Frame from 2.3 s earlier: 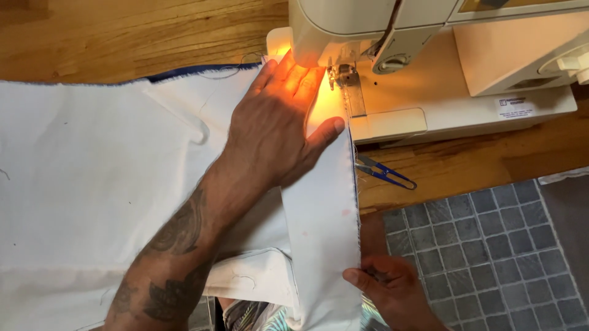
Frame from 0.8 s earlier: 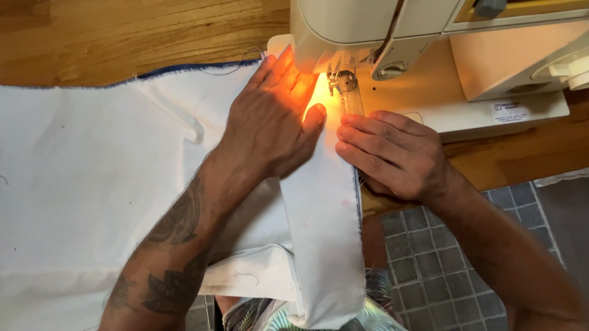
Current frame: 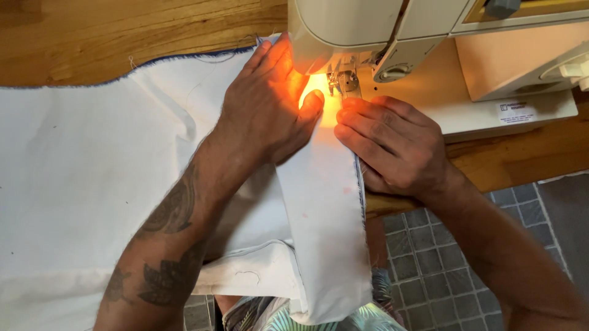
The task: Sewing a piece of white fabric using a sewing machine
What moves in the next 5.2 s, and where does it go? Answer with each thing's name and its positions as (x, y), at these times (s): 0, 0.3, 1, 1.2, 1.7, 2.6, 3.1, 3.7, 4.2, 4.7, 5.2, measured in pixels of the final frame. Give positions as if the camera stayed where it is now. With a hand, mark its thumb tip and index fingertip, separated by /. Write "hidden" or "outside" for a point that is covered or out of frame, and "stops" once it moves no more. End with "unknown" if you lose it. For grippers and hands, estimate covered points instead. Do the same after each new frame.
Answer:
white fabric garment piece: (170, 184) (166, 186) (171, 190) (171, 189) (171, 184) (169, 180) (198, 183) (196, 187) (194, 186) (182, 195) (174, 176)
left hand: (311, 93)/(305, 82) (311, 93)/(310, 70) (326, 126)/(322, 78) (326, 124)/(321, 72) (326, 115)/(322, 66) (323, 96)/(329, 52) (327, 236)/(294, 237) (322, 264)/(291, 284) (323, 283)/(295, 296) (313, 139)/(314, 103) (306, 108)/(316, 92)
right hand: (356, 156)/(339, 132) (358, 164)/(334, 142) (361, 159)/(340, 151) (362, 159)/(339, 149) (359, 156)/(339, 140) (362, 163)/(340, 143) (363, 178)/(353, 171) (369, 211)/(355, 205) (366, 213)/(351, 208) (360, 210)/(350, 211) (370, 218)/(352, 209)

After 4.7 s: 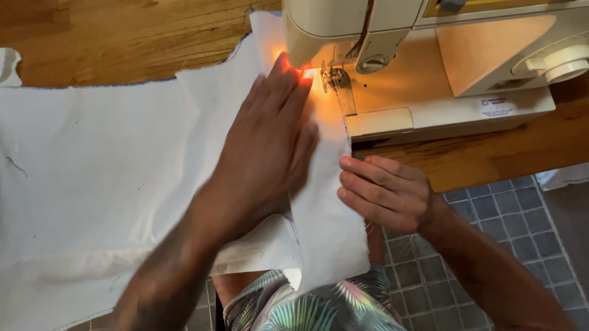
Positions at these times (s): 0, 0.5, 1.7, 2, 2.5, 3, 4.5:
white fabric garment piece: (189, 173) (182, 158) (184, 152) (181, 150) (174, 144) (165, 135) (180, 149)
left hand: (305, 126)/(306, 95) (301, 102)/(311, 89) (302, 94)/(322, 59) (299, 91)/(323, 59) (298, 84)/(309, 71) (299, 79)/(306, 70) (309, 108)/(319, 64)
right hand: (349, 193)/(340, 194) (358, 200)/(342, 193) (356, 189)/(343, 187) (355, 186)/(342, 182) (350, 171)/(342, 170) (346, 158)/(337, 161) (346, 146)/(335, 143)

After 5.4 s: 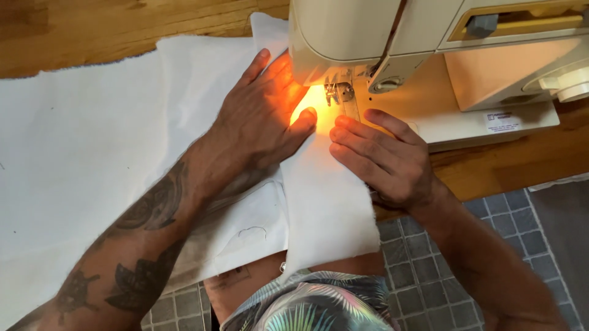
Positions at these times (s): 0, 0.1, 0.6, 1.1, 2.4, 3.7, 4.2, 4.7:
white fabric garment piece: (166, 156) (166, 153) (166, 140) (174, 155) (184, 160) (194, 159) (176, 162) (150, 150)
left hand: (305, 109)/(299, 102) (305, 107)/(294, 108) (303, 102)/(304, 94) (295, 120)/(263, 105) (324, 238)/(312, 237) (328, 245)/(309, 233) (302, 156)/(274, 126) (286, 64)/(302, 35)
right hand: (351, 159)/(335, 148) (349, 156)/(334, 146) (356, 162)/(335, 147) (363, 173)/(340, 159) (374, 220)/(372, 199) (355, 223)/(356, 219) (357, 214)/(355, 221) (357, 213)/(357, 213)

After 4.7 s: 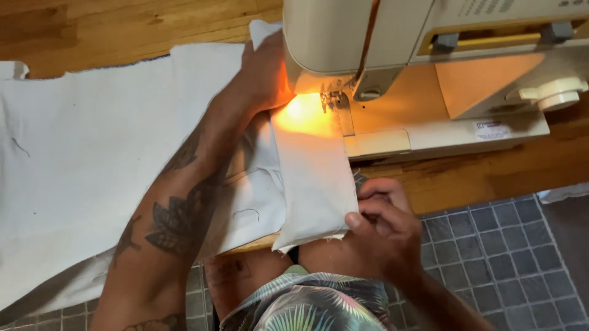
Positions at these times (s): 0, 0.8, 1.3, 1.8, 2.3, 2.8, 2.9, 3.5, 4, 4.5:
white fabric garment piece: (161, 152) (130, 130) (182, 129) (189, 122) (189, 124) (190, 113) (191, 112) (190, 105) stops
left hand: (287, 75)/(303, 49) (300, 51)/(307, 27) (314, 131)/(315, 97) (312, 126)/(308, 103) (311, 118)/(313, 94) (306, 109)/(320, 88) (305, 108)/(321, 87) (303, 102)/(305, 85) (319, 133)/(316, 92) (310, 123)/(322, 92)
right hand: (350, 215)/(351, 216) (351, 216)/(348, 211) (349, 214)/(349, 211) (347, 212)/(351, 210) (349, 206)/(351, 203) (347, 193)/(353, 195) (347, 191)/(354, 193) (344, 177)/(350, 179) (343, 173)/(348, 173) (345, 165)/(352, 165)

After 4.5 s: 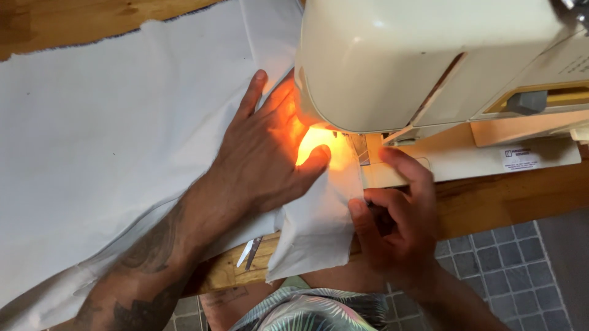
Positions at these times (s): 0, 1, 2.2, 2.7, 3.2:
white fabric garment piece: (170, 138) (164, 142) (160, 166) (168, 169) (175, 171)
left hand: (318, 153)/(331, 114) (319, 156)/(339, 119) (283, 213)/(309, 197) (344, 230)/(333, 209) (333, 217)/(332, 211)
right hand: (358, 204)/(365, 201) (362, 175)/(343, 150) (363, 200)/(346, 192) (363, 207)/(352, 201) (365, 198)/(368, 188)

